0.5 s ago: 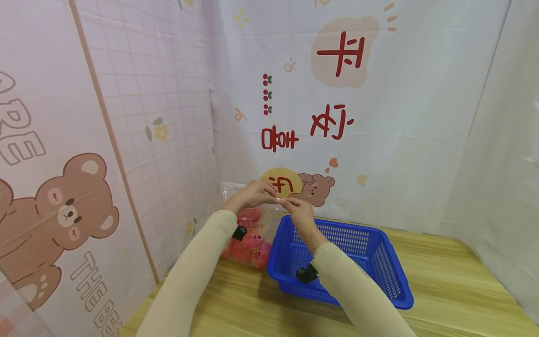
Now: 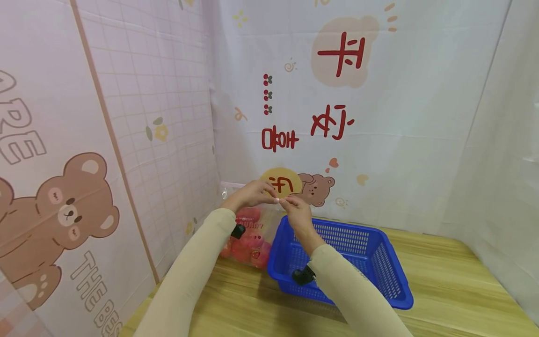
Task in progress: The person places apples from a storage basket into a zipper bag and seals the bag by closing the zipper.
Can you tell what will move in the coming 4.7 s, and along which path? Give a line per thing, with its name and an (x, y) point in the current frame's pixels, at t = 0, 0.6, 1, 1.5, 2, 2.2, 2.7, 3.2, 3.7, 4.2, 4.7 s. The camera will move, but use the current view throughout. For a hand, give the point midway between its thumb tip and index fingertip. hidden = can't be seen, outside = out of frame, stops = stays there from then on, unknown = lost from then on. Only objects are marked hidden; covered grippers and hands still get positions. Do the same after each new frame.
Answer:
left hand: (278, 203) (273, 201) (266, 201) (257, 200) (248, 199) (245, 199) (238, 198) (227, 197) (208, 195) stops

